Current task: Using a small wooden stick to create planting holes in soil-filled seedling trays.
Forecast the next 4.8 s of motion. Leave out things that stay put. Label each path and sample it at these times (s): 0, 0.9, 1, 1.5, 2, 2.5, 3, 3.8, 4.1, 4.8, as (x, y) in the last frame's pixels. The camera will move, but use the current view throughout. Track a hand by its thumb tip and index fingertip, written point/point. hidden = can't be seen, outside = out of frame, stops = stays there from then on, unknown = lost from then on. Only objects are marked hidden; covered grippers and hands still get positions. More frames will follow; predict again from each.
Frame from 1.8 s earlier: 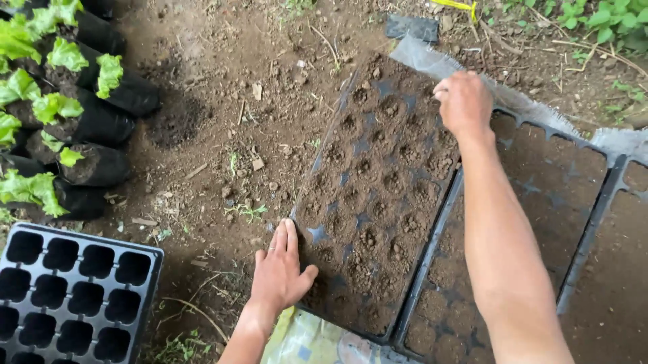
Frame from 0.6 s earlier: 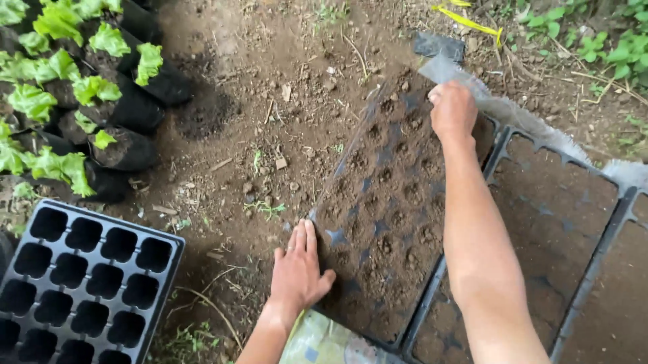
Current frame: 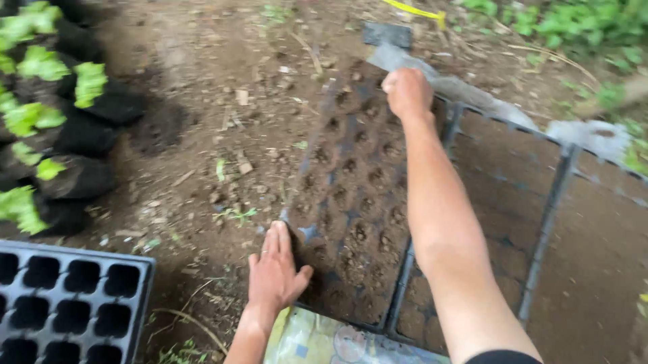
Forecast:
small wooden stick: (377, 81) (371, 69) (369, 74) (363, 72) hidden hidden hidden (415, 153) (491, 293) outside
left hand: (307, 268)/(279, 223) (308, 267)/(279, 224) (309, 267)/(279, 224) (308, 265)/(277, 223) (308, 266)/(277, 223) (310, 266)/(278, 223) (306, 265)/(277, 221) (309, 269)/(280, 225) (300, 267)/(275, 229) (290, 320)/(259, 283)
right hand: (398, 92)/(390, 97) (379, 63)/(373, 72) (380, 69)/(372, 76) (374, 80)/(368, 84) (363, 70)/(360, 77) (360, 68)/(356, 76) (355, 71)/(354, 75) (430, 148)/(424, 148) (505, 293)/(499, 287) outside

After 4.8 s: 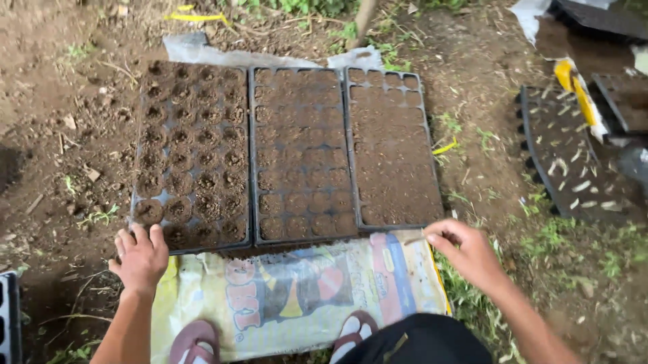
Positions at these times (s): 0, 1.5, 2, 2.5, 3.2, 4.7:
small wooden stick: (415, 240) hidden outside (542, 280) (356, 210) (347, 213)
right hand: (430, 238)/(424, 233) outside outside (505, 231)/(503, 230) (360, 207)/(360, 207) (349, 211)/(349, 214)

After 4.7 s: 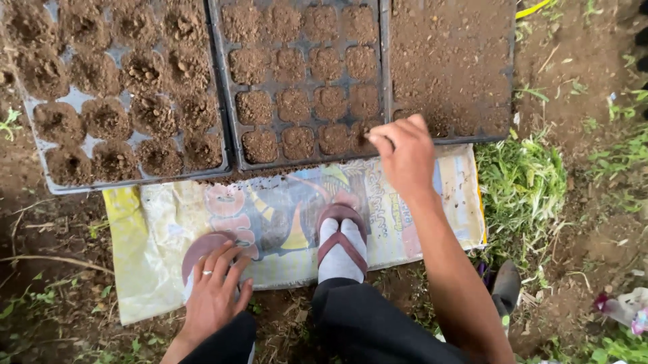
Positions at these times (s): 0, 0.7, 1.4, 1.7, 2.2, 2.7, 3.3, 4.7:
small wooden stick: (368, 135) (343, 136) hidden hidden hidden (293, 141) (297, 142) (285, 150)
left hand: (252, 279)/(249, 256) (259, 282)/(252, 254) (256, 282)/(251, 256) (257, 282)/(250, 256) (256, 282)/(250, 255) (255, 278)/(250, 256) (218, 149)/(197, 103) (208, 157)/(182, 108)
right hand: (370, 133)/(371, 137) (348, 135)/(347, 135) (332, 143)/(333, 148) (331, 142)/(333, 147) (293, 145)/(297, 148) (296, 142)/(298, 147) (296, 142)/(302, 144) (286, 153)/(290, 150)

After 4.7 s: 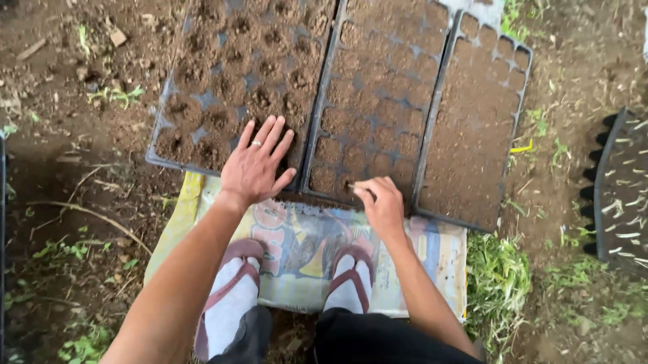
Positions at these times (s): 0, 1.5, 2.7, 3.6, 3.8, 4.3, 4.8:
small wooden stick: (352, 186) (383, 181) (391, 190) (333, 177) (339, 174) (333, 179) (341, 173)
right hand: (353, 188)/(355, 187) (391, 179)/(390, 180) (398, 189)/(399, 189) (334, 177)/(335, 177) (346, 175)/(344, 175) (337, 178)/(338, 182) (347, 173)/(347, 175)

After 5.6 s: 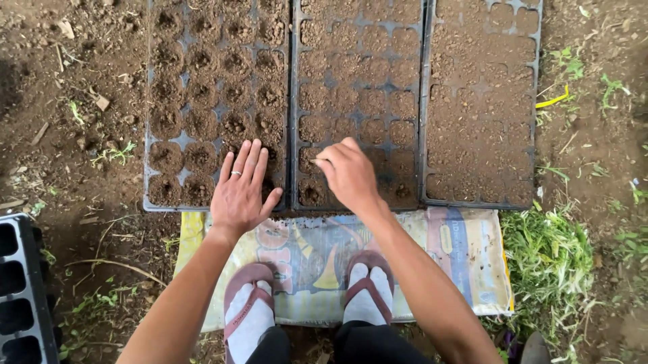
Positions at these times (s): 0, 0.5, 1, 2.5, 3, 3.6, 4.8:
small wooden stick: (316, 161) (319, 161) (339, 161) (419, 173) (379, 166) (347, 161) (339, 159)
left hand: (282, 191)/(265, 151) (282, 190)/(265, 150) (279, 190)/(264, 150) (273, 202)/(263, 158) (236, 226)/(217, 186) (240, 231)/(216, 193) (231, 240)/(214, 206)
right hand: (316, 162)/(320, 162) (317, 159)/(323, 162) (345, 155)/(346, 157) (426, 163)/(424, 165) (350, 154)/(352, 155) (348, 160)/(355, 167) (336, 159)/(341, 159)

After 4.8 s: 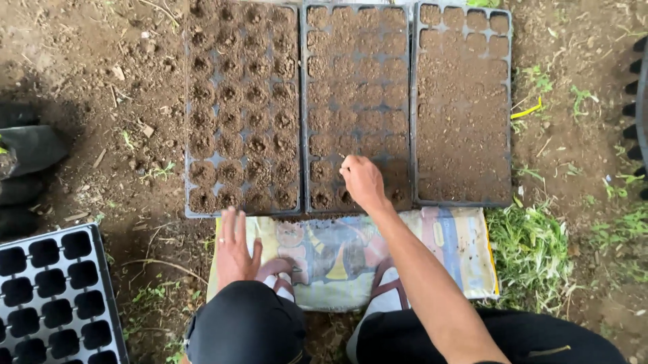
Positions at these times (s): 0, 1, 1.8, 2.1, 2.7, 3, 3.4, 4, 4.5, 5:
small wooden stick: (342, 171) (319, 169) (335, 163) (373, 171) (368, 169) (372, 165) (372, 169) (371, 170) (377, 167) (399, 165)
left hand: (257, 240)/(244, 213) (246, 211)/(197, 190) (245, 212)/(194, 181) (246, 212)/(196, 180) (250, 214)/(215, 168) (272, 215)/(251, 164) stops
right hand: (339, 171)/(344, 171) (319, 170)/(322, 169) (339, 162)/(340, 163) (379, 168)/(378, 170) (374, 167)/(374, 168) (380, 163)/(379, 166) (376, 167)/(374, 170) (373, 170)/(375, 172) (386, 165)/(387, 168) (407, 164)/(407, 166)

